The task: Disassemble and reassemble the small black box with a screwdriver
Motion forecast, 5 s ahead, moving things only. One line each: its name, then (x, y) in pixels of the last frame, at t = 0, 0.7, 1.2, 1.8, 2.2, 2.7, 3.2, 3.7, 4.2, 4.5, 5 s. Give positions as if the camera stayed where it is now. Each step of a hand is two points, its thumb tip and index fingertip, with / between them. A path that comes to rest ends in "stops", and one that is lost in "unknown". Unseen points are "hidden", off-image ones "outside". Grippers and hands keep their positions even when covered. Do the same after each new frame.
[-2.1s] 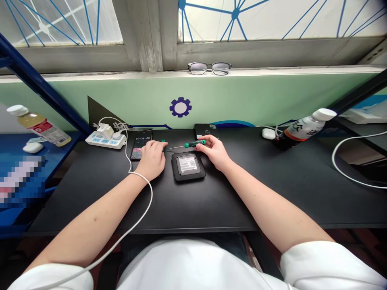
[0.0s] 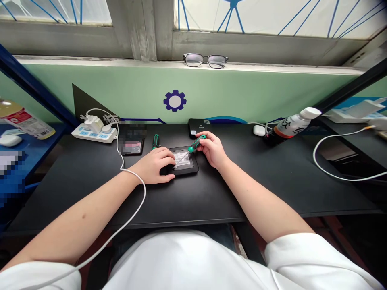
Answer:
green and black screwdriver: (193, 147) (192, 148) (192, 148) (191, 148) (195, 147) (186, 141) (184, 140) (198, 136) (201, 134) (208, 133) (208, 138)
left hand: (173, 174)/(175, 167) (173, 175)/(175, 167) (173, 175)/(175, 167) (173, 175)/(174, 167) (173, 174)/(174, 168) (177, 179)/(177, 178) (177, 173)/(179, 172) (104, 110)/(134, 139) (136, 92)/(139, 118) (183, 167)/(182, 149) (186, 176)/(187, 152)
right hand: (198, 141)/(198, 137) (198, 141)/(197, 137) (198, 141)/(197, 137) (198, 142)/(196, 137) (199, 138)/(200, 136) (191, 139)/(195, 136) (190, 138)/(193, 134) (208, 131)/(209, 129) (210, 129)/(211, 128) (217, 126)/(218, 123) (216, 131)/(216, 129)

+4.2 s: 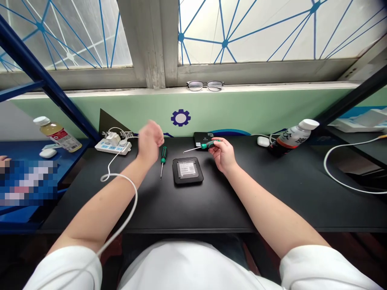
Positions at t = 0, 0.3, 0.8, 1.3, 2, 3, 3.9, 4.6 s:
green and black screwdriver: (204, 146) (211, 145) (212, 149) stops
left hand: (150, 114)/(151, 134) (189, 177)/(187, 159) (191, 185)/(192, 162) stops
right hand: (212, 141)/(214, 140) (218, 139)/(220, 136) (218, 143)/(219, 141) (216, 143)/(217, 141) (216, 143)/(218, 140) (219, 140)/(224, 139) stops

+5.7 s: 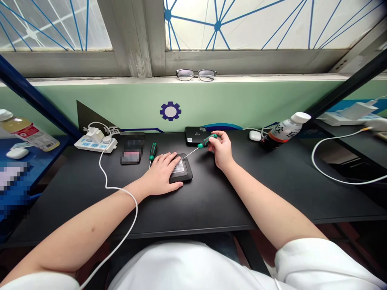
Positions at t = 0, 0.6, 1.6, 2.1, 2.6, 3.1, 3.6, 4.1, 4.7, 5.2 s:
green and black screwdriver: (202, 145) (203, 145) (197, 142) (190, 142) (188, 140) (196, 137) (188, 147) (187, 145) (190, 142) (188, 145)
left hand: (180, 183)/(182, 159) (180, 184)/(182, 159) (171, 174)/(167, 154) (169, 185)/(169, 158) (170, 184)/(170, 156) (171, 184)/(171, 156) (173, 185)/(171, 157) stops
right hand: (209, 138)/(213, 134) (209, 137)/(213, 134) (200, 136)/(202, 126) (189, 140)/(187, 129) (182, 146)/(181, 130) (189, 138)/(199, 134) (196, 140)/(187, 134) (188, 146)/(185, 139) (184, 141)/(195, 138) (192, 139)/(194, 134)

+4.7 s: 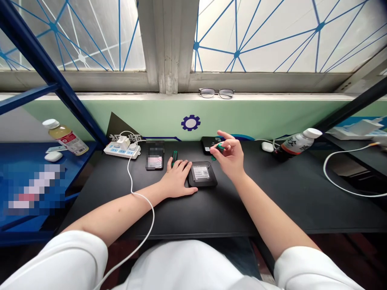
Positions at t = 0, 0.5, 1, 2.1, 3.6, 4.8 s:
green and black screwdriver: (216, 152) (215, 155) (214, 155) (219, 147) (204, 158) (202, 160)
left hand: (197, 190)/(192, 164) (197, 190)/(193, 164) (195, 190)/(194, 163) (194, 190)/(193, 164) (196, 205)/(197, 171) (196, 204)/(197, 171)
right hand: (211, 151)/(221, 149) (219, 150)/(220, 146) (219, 151)/(217, 147) (220, 146)/(222, 133) (202, 160)/(206, 155) (208, 155)/(201, 150)

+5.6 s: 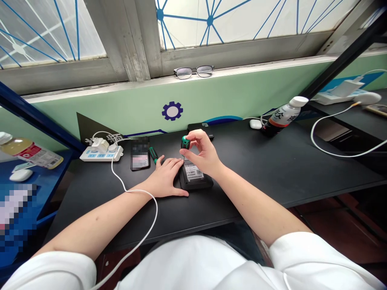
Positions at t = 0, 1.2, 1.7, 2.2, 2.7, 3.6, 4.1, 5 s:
green and black screwdriver: (184, 147) (187, 155) (185, 155) (186, 153) (185, 156) (184, 154) (181, 155) (231, 135)
left hand: (188, 196)/(187, 162) (184, 180)/(181, 156) stops
right hand: (180, 150)/(185, 140) (188, 150)/(187, 146) (189, 151)/(181, 146) (183, 154)/(188, 148) (182, 158)/(179, 150) (184, 155)/(182, 147) (183, 156)/(179, 150) (224, 131)/(225, 122)

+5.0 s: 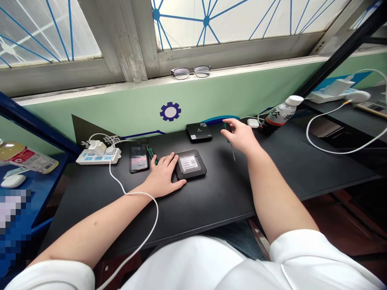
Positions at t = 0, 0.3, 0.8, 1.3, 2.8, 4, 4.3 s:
green and black screwdriver: (229, 135) (230, 145) (227, 146) (220, 148) stops
small black box with label: (190, 164) (190, 164) (190, 164) (187, 160) (177, 138) stops
small black box with label: (199, 132) (199, 132) (199, 132) (199, 132) (199, 132) (195, 135) (181, 162)
left hand: (183, 180)/(180, 157) (183, 180)/(179, 157) (183, 180)/(179, 156) (182, 178)/(177, 153) (171, 168)/(171, 157) (176, 171)/(172, 148) (182, 184)/(168, 145)
right hand: (222, 131)/(222, 122) (223, 143)/(224, 135) (211, 140)/(213, 140) (189, 145)/(189, 147) (182, 151)/(176, 142) (207, 126)/(189, 137) (187, 151)/(174, 163)

